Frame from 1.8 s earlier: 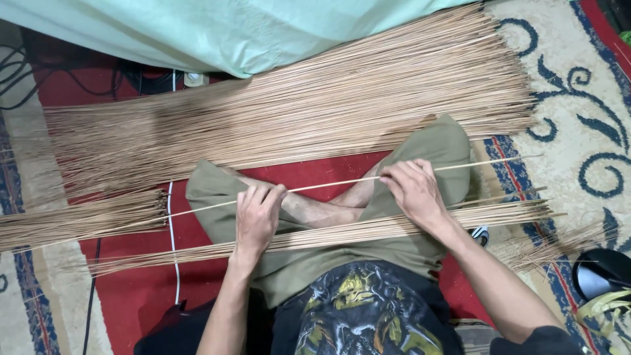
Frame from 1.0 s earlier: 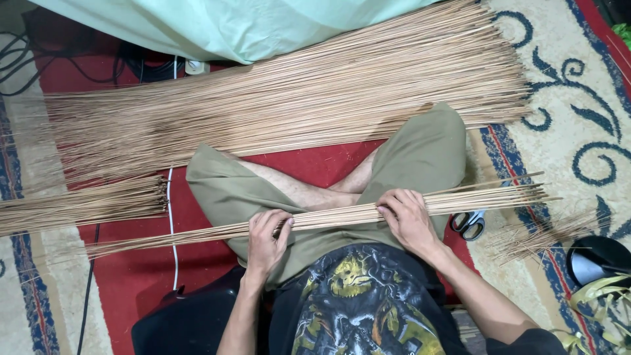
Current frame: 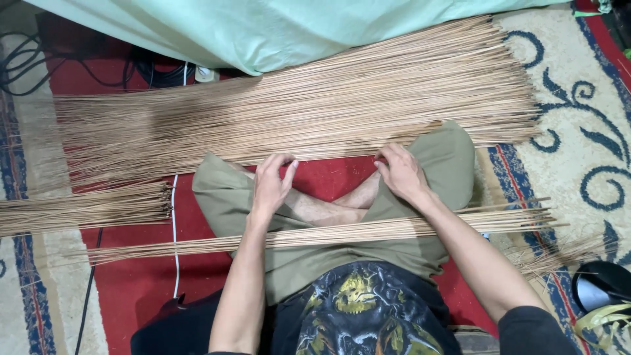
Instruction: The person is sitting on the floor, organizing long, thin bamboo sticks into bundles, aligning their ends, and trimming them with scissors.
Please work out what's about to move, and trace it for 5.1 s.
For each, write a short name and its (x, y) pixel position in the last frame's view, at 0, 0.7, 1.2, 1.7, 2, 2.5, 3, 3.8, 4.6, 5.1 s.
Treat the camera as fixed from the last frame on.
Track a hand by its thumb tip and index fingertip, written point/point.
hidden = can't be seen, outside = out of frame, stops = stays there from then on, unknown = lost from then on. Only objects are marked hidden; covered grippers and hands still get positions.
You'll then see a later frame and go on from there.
single thin bamboo stick: hidden hidden hidden (305, 122) (305, 153) hidden hidden hidden hidden hidden
left hand: (296, 165)/(296, 161) (308, 142)/(307, 137) (308, 140)/(307, 138) (300, 129)/(301, 128) (297, 159)/(297, 154) (280, 242)/(283, 239) (317, 249)/(311, 232) (338, 238)/(335, 228) (337, 236)/(334, 221) (338, 234)/(335, 219)
right hand: (378, 166)/(377, 160) (372, 132)/(371, 130) (373, 128)/(372, 128) (383, 120)/(380, 115) (393, 147)/(393, 143) (389, 230)/(388, 227) (394, 225)/(397, 220) (396, 182)/(401, 193) (372, 236)/(376, 235) (384, 225)/(386, 223)

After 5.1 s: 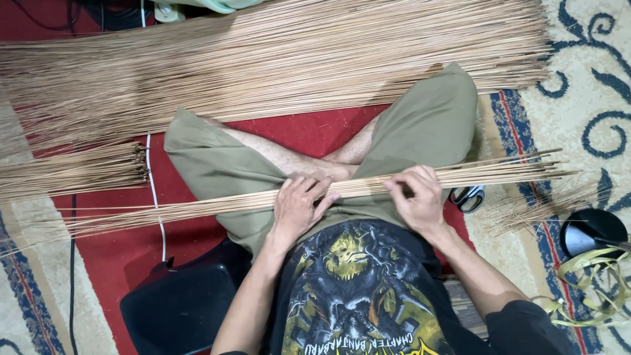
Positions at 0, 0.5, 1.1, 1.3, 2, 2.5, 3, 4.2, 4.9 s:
slim bundle of bamboo sticks: (315, 193) (315, 193) (319, 190) (319, 191) (319, 192) (319, 191) (317, 193) (311, 197) (316, 220)
left hand: (339, 194)/(335, 178) (341, 194)/(336, 179) (337, 191)/(332, 178) (338, 191)/(334, 178) (338, 191)/(332, 177) (336, 190)/(330, 179) (334, 191)/(328, 183) (330, 188)/(328, 183) (297, 117)/(289, 97)
right hand: (388, 182)/(390, 180) (383, 196)/(380, 182) (422, 206)/(410, 170) (393, 208)/(395, 172) (412, 196)/(400, 170) (402, 177)/(403, 176) (387, 175)/(391, 171) (358, 173)/(353, 155) (369, 110)/(367, 99)

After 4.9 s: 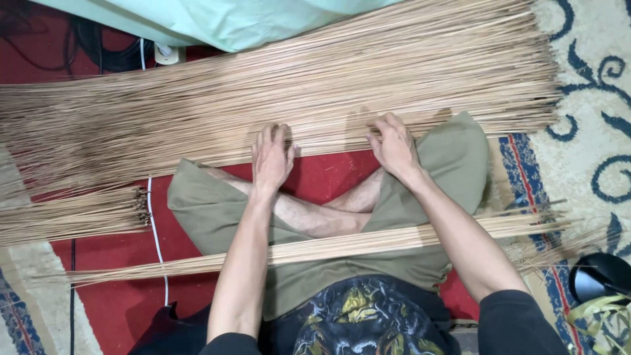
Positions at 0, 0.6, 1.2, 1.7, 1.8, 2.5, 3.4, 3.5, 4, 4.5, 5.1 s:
slim bundle of bamboo sticks: (315, 249) (315, 249) (315, 249) (315, 249) (315, 249) (317, 248) (319, 234) stops
single thin bamboo stick: hidden hidden hidden (280, 158) (280, 177) hidden hidden hidden hidden hidden hidden
single thin bamboo stick: hidden hidden hidden hidden hidden hidden hidden hidden hidden (277, 131) (278, 236)
left hand: (296, 146)/(288, 127) (292, 126)/(286, 110) (290, 124)/(289, 114) (287, 164)/(294, 155) (285, 180)/(292, 170) (291, 287)/(290, 278) (298, 139)/(298, 137) (296, 133)/(296, 132) (298, 134)/(297, 127) (288, 135)/(291, 130) (270, 241)/(268, 236)
right hand: (369, 138)/(367, 127) (372, 101)/(374, 92) (377, 98)/(375, 98) (398, 135)/(394, 133) (400, 149)/(397, 147) (378, 271)/(376, 261) (382, 130)/(382, 124) (378, 124)/(378, 120) (377, 115)/(376, 115) (383, 121)/(383, 117) (406, 213)/(408, 209)

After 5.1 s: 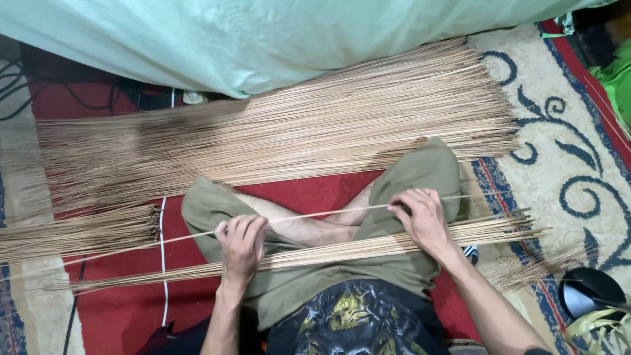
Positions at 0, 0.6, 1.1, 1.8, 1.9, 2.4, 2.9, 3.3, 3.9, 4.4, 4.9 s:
single thin bamboo stick: hidden hidden hidden hidden hidden hidden (306, 153) (306, 211) hidden hidden hidden
left hand: (268, 223)/(268, 216) (262, 250)/(258, 245) (289, 202)/(284, 196) (297, 144)/(295, 140) (296, 142)/(295, 139) (294, 138)/(295, 137) (290, 159)/(291, 158) (272, 219)/(275, 215) (267, 272)/(269, 270) (266, 271)/(268, 271) (271, 245)/(272, 245)
right hand: (389, 208)/(391, 204) (379, 235)/(380, 231) (374, 194)/(372, 187) (364, 135)/(365, 131) (365, 132)/(365, 129) (366, 127)/(367, 126) (376, 153)/(376, 145) (397, 202)/(396, 199) (392, 254)/(390, 251) (389, 255)/(387, 253) (382, 243)/(380, 238)

